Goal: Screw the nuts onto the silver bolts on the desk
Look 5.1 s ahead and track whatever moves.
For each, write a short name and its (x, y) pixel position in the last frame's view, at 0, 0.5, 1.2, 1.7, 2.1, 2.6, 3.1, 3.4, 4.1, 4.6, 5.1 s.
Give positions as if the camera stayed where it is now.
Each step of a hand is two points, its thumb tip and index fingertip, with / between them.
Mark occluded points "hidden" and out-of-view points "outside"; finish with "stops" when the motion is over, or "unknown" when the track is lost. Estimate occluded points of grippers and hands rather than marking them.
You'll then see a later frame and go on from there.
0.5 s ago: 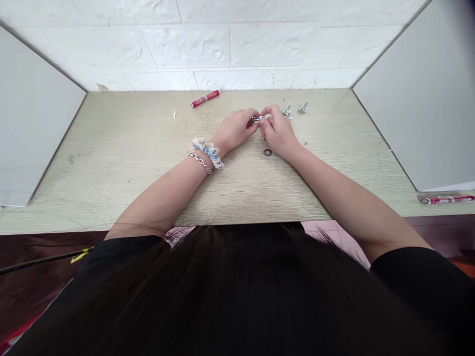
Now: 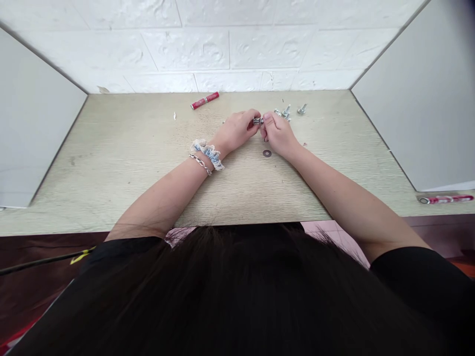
right hand: (263, 110)/(255, 128) (261, 114)/(257, 116) (259, 113)/(260, 127) (260, 117)/(255, 114) (257, 119)/(256, 120) (262, 115)/(258, 115) (255, 118)/(258, 120) (256, 115)/(262, 128) (253, 120)/(260, 132) (254, 120)/(260, 125) (267, 109)/(268, 140)

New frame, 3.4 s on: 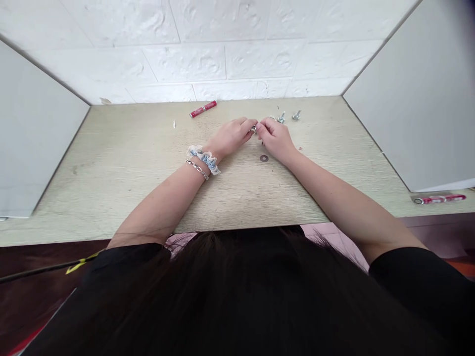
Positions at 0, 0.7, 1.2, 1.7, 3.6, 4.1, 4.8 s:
left hand: (250, 131)/(255, 125) (248, 130)/(254, 124) (251, 130)/(256, 124) (249, 130)/(253, 126) (252, 135)/(255, 131) (251, 134)/(256, 130) (244, 131)/(246, 131)
right hand: (253, 122)/(260, 135) (250, 127)/(257, 138) (251, 127)/(258, 131) (263, 117)/(266, 146) unknown

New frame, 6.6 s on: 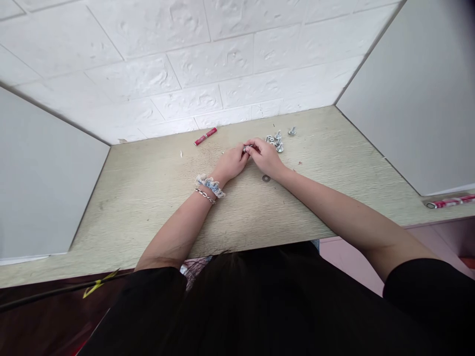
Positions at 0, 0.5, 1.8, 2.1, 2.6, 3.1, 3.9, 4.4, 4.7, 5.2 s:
right hand: (247, 149)/(242, 148) (247, 150)/(243, 148) (244, 141)/(255, 155) (245, 139)/(253, 155) (248, 136)/(256, 154) (249, 139)/(254, 153) (249, 144)/(252, 155) (250, 154)/(251, 155) (248, 155)/(250, 153) (249, 154)/(250, 149)

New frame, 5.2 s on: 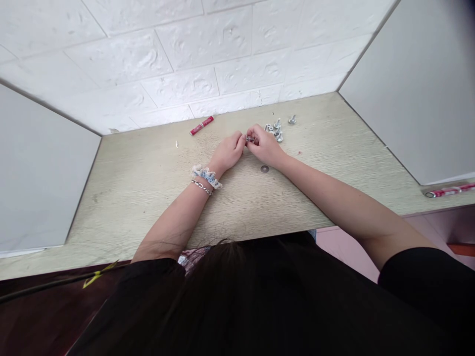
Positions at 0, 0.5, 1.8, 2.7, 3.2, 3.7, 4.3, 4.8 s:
right hand: (247, 144)/(248, 139) (246, 145)/(243, 142) (245, 146)/(244, 144) (242, 147)/(243, 146) (242, 145)/(242, 147) stops

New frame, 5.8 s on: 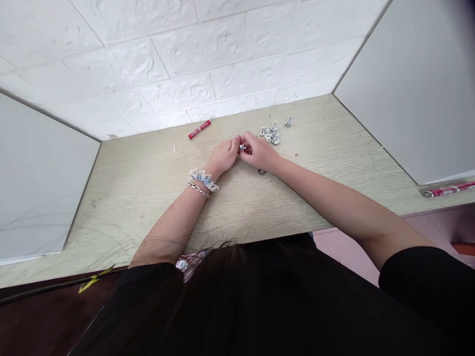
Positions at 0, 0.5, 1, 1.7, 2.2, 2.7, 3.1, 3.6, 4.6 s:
silver bolt with nut: (243, 147) (240, 145) (239, 147) (234, 140) (235, 142) (236, 143) (238, 145) (237, 143) (245, 166)
left hand: (238, 135)/(240, 153) (235, 134)/(238, 154) (236, 134)/(236, 154) (227, 129)/(232, 145) (229, 130)/(233, 145) (230, 130)/(234, 147) (232, 130)/(234, 151) (230, 130)/(234, 148) (236, 134)/(236, 151)
right hand: (241, 153)/(240, 148) (238, 147)/(240, 151) (238, 144)/(242, 154) (240, 145)/(237, 141) (239, 145)/(243, 152) (239, 149)/(235, 142) (238, 149)/(236, 145) (239, 149)/(238, 144) (230, 171)/(236, 164)

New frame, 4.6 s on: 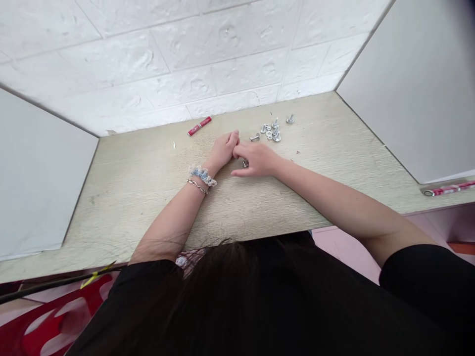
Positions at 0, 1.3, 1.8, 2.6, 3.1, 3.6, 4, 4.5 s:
silver bolt with nut: (246, 163) (242, 137) stops
left hand: (237, 131)/(236, 148) (244, 141)/(246, 133) stops
right hand: (231, 169)/(237, 161) (246, 139)/(240, 135) (242, 136)/(238, 136) (241, 125)/(242, 138) (239, 128)/(242, 138) (240, 130)/(242, 136) (242, 123)/(243, 138) (240, 128)/(244, 142)

